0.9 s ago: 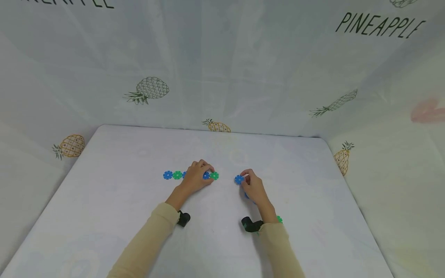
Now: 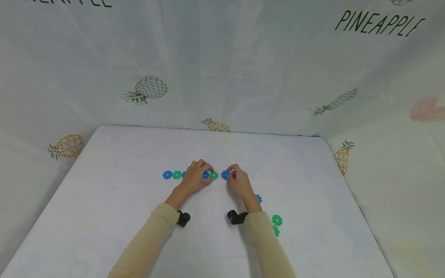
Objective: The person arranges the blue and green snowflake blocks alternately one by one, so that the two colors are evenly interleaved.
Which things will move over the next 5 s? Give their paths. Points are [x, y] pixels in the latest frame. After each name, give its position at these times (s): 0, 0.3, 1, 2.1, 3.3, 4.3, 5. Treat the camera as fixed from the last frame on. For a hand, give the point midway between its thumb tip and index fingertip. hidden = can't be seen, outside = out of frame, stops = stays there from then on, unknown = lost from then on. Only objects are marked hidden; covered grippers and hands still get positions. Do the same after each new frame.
right hand: [230, 174] [228, 174] [224, 174] [223, 177] [232, 177] [274, 204] [289, 224]

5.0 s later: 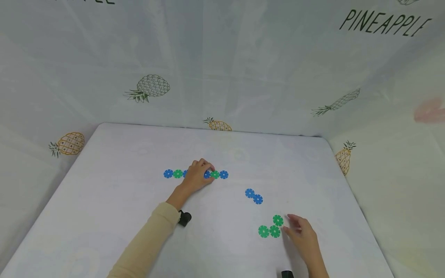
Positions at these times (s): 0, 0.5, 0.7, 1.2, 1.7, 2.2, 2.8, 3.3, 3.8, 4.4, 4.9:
left hand: [215, 176] [214, 177] [214, 177] [214, 176] [215, 176] [214, 176] [214, 176] [215, 176] [221, 176] [225, 177] [225, 177]

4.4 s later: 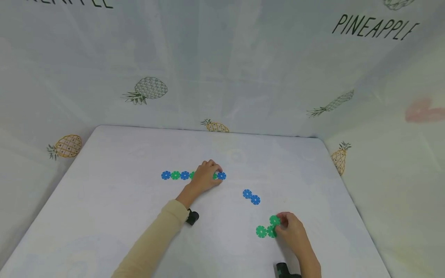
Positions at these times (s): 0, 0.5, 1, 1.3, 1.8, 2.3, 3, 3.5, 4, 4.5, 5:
green snowflake block: [275, 221] [275, 220] [273, 214] [268, 206] [264, 202] [258, 196] [243, 182] [234, 176] [233, 176] stops
right hand: [282, 227] [282, 224] [279, 216] [275, 209] [269, 203] [264, 198] [248, 183] [239, 176] [238, 176] [235, 175] [233, 177]

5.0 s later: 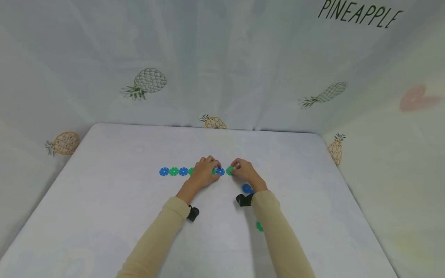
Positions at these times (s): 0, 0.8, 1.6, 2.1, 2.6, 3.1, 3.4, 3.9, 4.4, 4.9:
right hand: [232, 171] [232, 171] [232, 172] [232, 172] [236, 169] [257, 173] [263, 184] [263, 193] stops

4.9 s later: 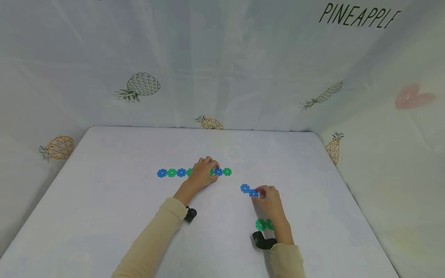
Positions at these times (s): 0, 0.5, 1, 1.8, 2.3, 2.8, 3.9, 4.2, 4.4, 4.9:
blue snowflake block: [254, 193] [254, 193] [254, 193] [254, 193] [254, 193] [254, 194] [252, 195] [250, 185] [246, 180] [240, 174]
left hand: [219, 174] [220, 173] [224, 173] [229, 174] stops
right hand: [257, 197] [257, 197] [257, 197] [257, 197] [257, 197] [257, 198] [258, 196] [254, 186] [251, 181] [244, 174]

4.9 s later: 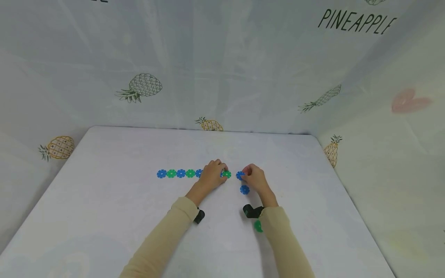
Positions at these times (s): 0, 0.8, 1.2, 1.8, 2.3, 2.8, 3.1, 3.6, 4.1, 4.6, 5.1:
right hand: [244, 175] [241, 174] [240, 173] [238, 174] [238, 174] [238, 174] [239, 172] [247, 173] [259, 188] [271, 207] [278, 225]

